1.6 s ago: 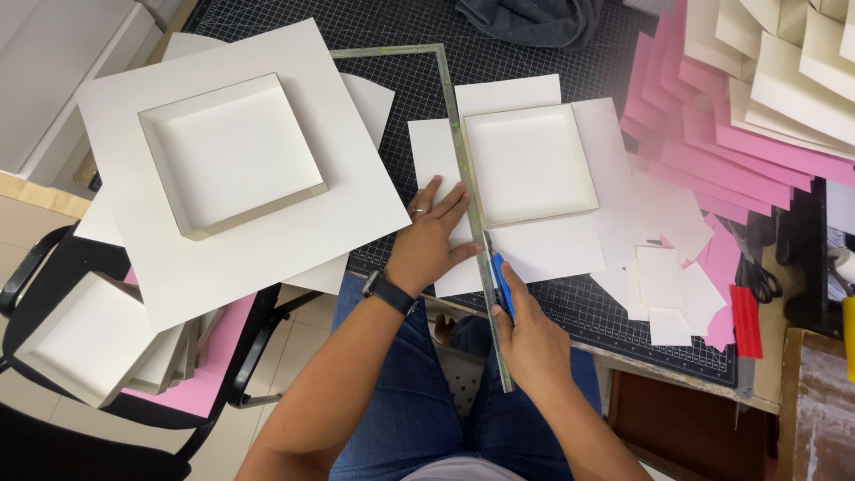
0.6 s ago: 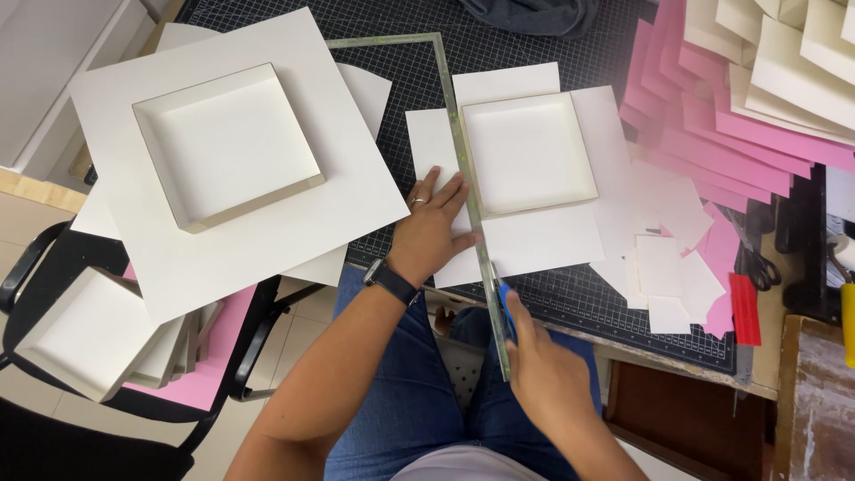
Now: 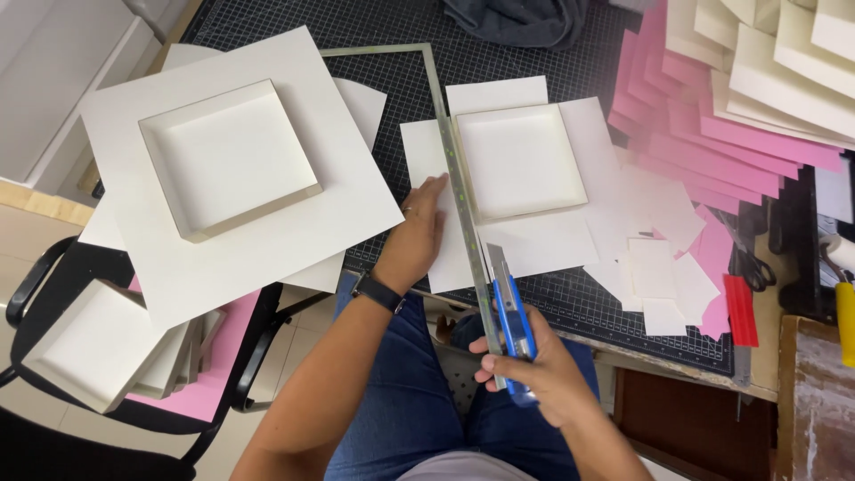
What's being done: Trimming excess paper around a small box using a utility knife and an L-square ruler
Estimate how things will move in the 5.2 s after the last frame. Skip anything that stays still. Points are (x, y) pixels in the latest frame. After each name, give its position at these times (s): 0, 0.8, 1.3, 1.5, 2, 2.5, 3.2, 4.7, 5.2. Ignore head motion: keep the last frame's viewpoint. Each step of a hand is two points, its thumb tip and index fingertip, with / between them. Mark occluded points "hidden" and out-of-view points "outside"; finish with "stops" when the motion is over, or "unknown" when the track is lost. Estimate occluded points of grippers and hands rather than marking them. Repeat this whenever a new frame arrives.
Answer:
blue utility knife: (512, 321) (658, 340) (638, 337) (640, 333) (644, 338) (643, 334) (639, 336) (561, 339) (572, 290)
metal L-square ruler: (457, 180) (617, 192) (602, 186) (602, 184) (597, 188) (597, 186) (596, 188) (548, 192) (546, 190)
shallow box on notched white paper: (518, 162) (469, 183) (465, 185) (470, 178) (473, 174) (479, 174) (478, 172) (491, 176) (489, 176)
left hand: (439, 213)/(444, 178) (557, 239)/(540, 189) (546, 235)/(537, 227) (544, 242)/(549, 215) (546, 256)/(546, 223) (539, 257)/(545, 235) (527, 243)/(534, 240) (549, 272)/(549, 249) (547, 273)/(543, 248)
right hand: (483, 362)/(494, 314) (626, 369)/(631, 332) (610, 364)/(614, 332) (613, 361)/(614, 336) (619, 365)/(620, 335) (618, 362)/(621, 327) (613, 363)/(614, 326) (539, 368)/(545, 332) (560, 314)/(578, 270)

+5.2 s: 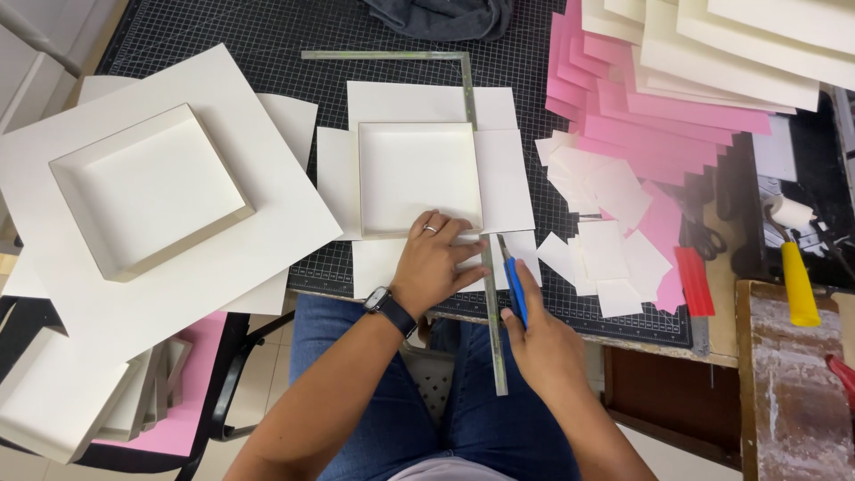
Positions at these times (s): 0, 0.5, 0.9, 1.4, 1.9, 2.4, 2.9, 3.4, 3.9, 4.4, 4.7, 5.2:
blue utility knife: (516, 285) (504, 284) (504, 303) (538, 327) (574, 231) (577, 195) (531, 166) (526, 155) (527, 124) (498, 131) (494, 134) (516, 211)
metal L-square ruler: (478, 187) (476, 186) (478, 186) (480, 186) (493, 207) (489, 221) (491, 202) (490, 200) (486, 198) (484, 203) stops
shallow box on notched white paper: (419, 179) (417, 179) (418, 179) (419, 181) (429, 199) (432, 200) (425, 202) (424, 203) (425, 205) (420, 211) stops
small white paper offcut: hidden hidden (515, 259) (520, 273) (600, 250) stops
left hand: (490, 270)/(485, 245) (485, 269)/(480, 247) (490, 270)/(483, 245) (492, 270)/(486, 247) (498, 279)/(497, 259) (467, 151)/(490, 119) (473, 151)/(488, 121) (474, 150)/(488, 129) (472, 152)/(479, 138) stops
right hand: (506, 310)/(521, 263) (497, 310)/(508, 264) (499, 336)/(508, 285) (534, 360)/(542, 308) (554, 251)/(571, 236) (549, 211)/(557, 197) (511, 192)/(521, 177) (513, 184)/(517, 169) (517, 145)/(537, 106) (490, 152)/(502, 113) (487, 157)/(496, 116) (510, 218)/(510, 179)

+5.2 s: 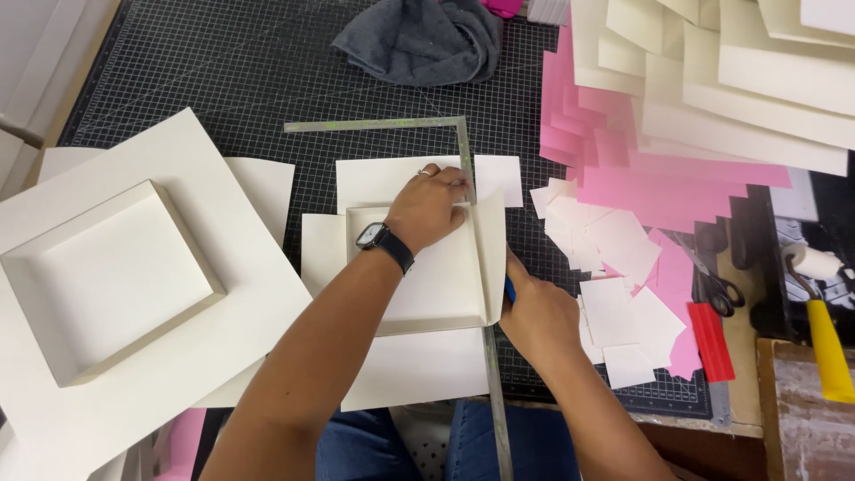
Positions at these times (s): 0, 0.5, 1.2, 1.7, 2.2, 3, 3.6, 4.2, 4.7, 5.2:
blue utility knife: (509, 287) (570, 259) (642, 407) (616, 428) (616, 432) (592, 412) (551, 404) (538, 411) (538, 395) (497, 371)
metal L-square ruler: (481, 267) (480, 274) (552, 250) (549, 262) (547, 276) (511, 258) (474, 262) (468, 254) (469, 254) (465, 243)
shallow box on notched white paper: (414, 269) (412, 262) (417, 253) outside outside hidden hidden hidden hidden hidden
shallow box on large white paper sheet: (111, 281) (111, 281) (111, 281) (111, 281) (111, 281) (320, 291) (398, 255) (402, 250) stops
small white paper offcut: (498, 180) (533, 193) (535, 196) stops
left hand: (459, 211)/(466, 194) (457, 210)/(466, 189) (449, 343)/(460, 323) outside unknown
right hand: (503, 296)/(502, 250) (551, 287)/(576, 243) (610, 427)/(629, 417) (590, 442)/(596, 410) (588, 454)/(594, 411) (548, 436)/(553, 386) (520, 441)/(522, 393) (513, 441)/(517, 396) (522, 426)/(545, 362) (488, 397)/(497, 343)

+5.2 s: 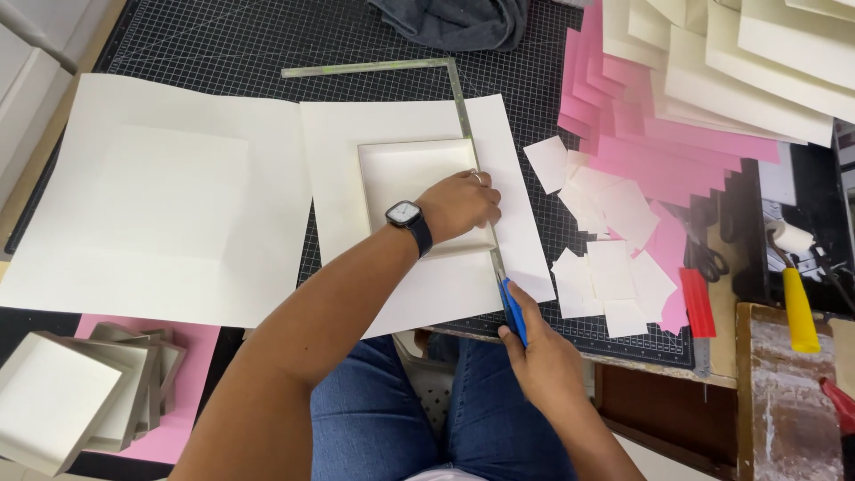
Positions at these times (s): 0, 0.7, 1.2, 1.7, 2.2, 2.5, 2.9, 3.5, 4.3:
blue utility knife: (512, 307) (508, 313) (557, 370) (549, 373) (567, 343) (581, 324) (472, 314) (466, 352) (452, 313)
metal L-square ruler: (482, 198) (482, 196) (486, 200) (489, 203) (487, 198) (489, 199) (369, 180) (392, 209) (397, 199)
shallow box on large white paper sheet: (425, 199) (427, 200) (427, 199) (428, 200) (421, 202) (431, 200) (453, 190) stops
left hand: (477, 214)/(481, 225) (482, 221)/(484, 223) (481, 215)/(483, 224) (435, 223)/(450, 209) (378, 271)/(379, 255) (401, 262)/(396, 258) (408, 268)/(400, 228) (398, 251)/(389, 215) (412, 261)/(394, 207)
right hand: (503, 329)/(512, 284) (511, 342)/(511, 295) (540, 393)/(553, 336) (546, 387)/(562, 331) (533, 367)/(545, 338) (545, 348)/(539, 300) (433, 340)/(436, 305) (429, 369)/(437, 339) (440, 338)/(459, 287)

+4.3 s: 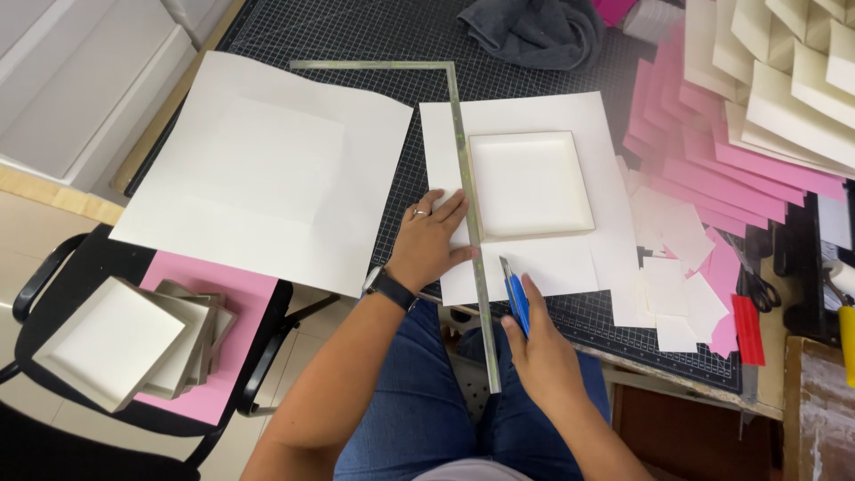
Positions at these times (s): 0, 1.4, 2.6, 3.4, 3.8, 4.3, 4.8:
blue utility knife: (517, 301) (496, 326) (681, 357) (645, 356) (599, 362) (575, 366) (597, 356)
metal L-square ruler: (469, 194) (467, 192) (609, 204) (599, 204) (573, 212) (561, 215) (564, 214)
shallow box on large white paper sheet: (529, 184) (529, 184) (505, 190) (495, 186) (503, 199) stops
left hand: (476, 253)/(465, 201) (476, 253)/(464, 202) (513, 253)/(538, 230) (544, 248)/(549, 211) (529, 258)/(541, 246) (542, 278)/(563, 271) (557, 297)/(564, 275)
right hand: (506, 322)/(524, 279) (495, 353)/(501, 313) (640, 371)/(638, 323) (612, 369)/(614, 327) (569, 379)/(575, 339) (552, 385)/(558, 345) (570, 373)/(584, 347)

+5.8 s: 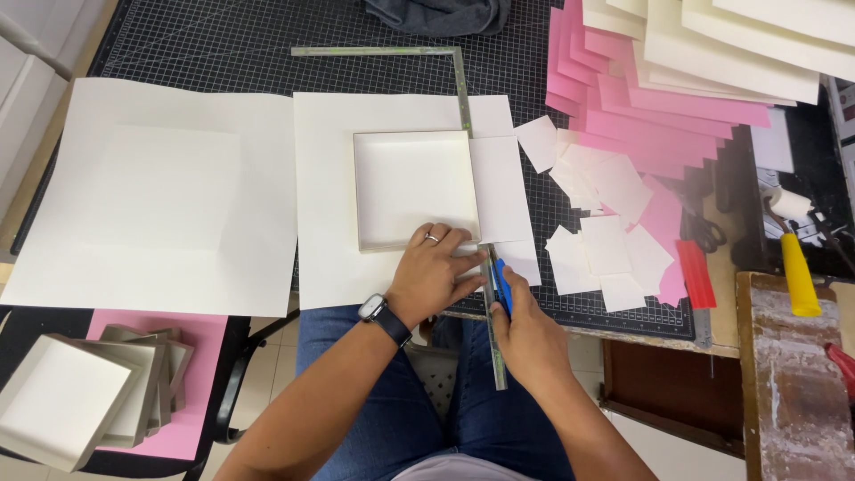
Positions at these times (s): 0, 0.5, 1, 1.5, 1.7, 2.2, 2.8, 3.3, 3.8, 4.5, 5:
blue utility knife: (502, 286) (525, 346) (605, 306) (551, 197) (557, 195) (529, 162) (527, 144) (493, 132) (489, 145) (587, 200) (546, 329)
metal L-square ruler: (476, 187) (478, 188) (479, 190) (483, 202) (481, 207) (482, 204) (482, 203) (482, 201) (482, 203) (486, 211) (495, 207)
shallow box on large white paper sheet: (415, 190) (417, 190) (417, 190) (421, 200) stops
small white paper offcut: hidden (517, 266) (608, 242) stops
small white paper offcut: hidden hidden hidden hidden hidden hidden hidden hidden (505, 120) (556, 146) (554, 152)
left hand: (483, 276)/(482, 256) (486, 277)/(482, 257) (488, 279)/(487, 258) (459, 182)/(470, 140) (450, 158)/(465, 134) (461, 153)/(472, 136) (462, 155)/(471, 144) (465, 155)/(463, 150) (467, 151)/(460, 148) (460, 155)/(470, 143) (402, 273)/(412, 257)
right hand: (497, 302)/(505, 270) (519, 366)/(527, 322) (586, 321)/(610, 287) (533, 214)/(555, 192) (533, 204)/(550, 180) (506, 176)/(523, 165) (508, 160)/(528, 137) (489, 151)/(495, 124) (490, 169)/(492, 139) (564, 227)/(587, 199) (517, 364)/(526, 337)

